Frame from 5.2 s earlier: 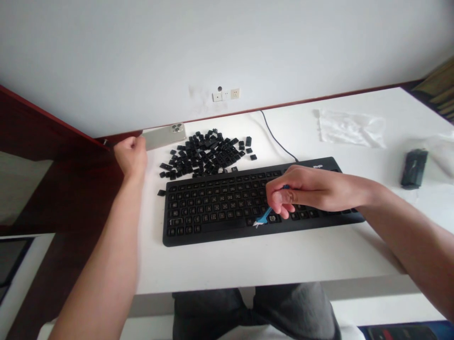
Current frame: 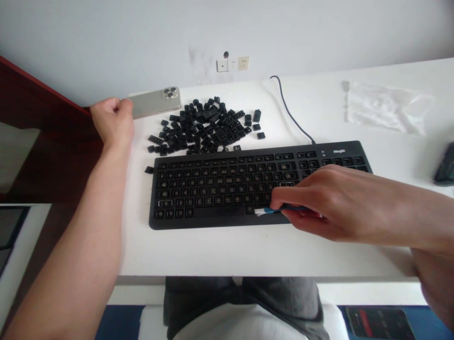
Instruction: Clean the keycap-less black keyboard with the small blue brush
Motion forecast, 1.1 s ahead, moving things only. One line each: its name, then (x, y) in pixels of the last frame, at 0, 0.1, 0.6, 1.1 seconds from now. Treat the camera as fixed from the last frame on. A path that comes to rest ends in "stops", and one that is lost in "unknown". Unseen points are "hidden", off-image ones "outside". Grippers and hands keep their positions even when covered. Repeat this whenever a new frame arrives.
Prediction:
small blue brush: (279, 209) (280, 207) (287, 201) (278, 209)

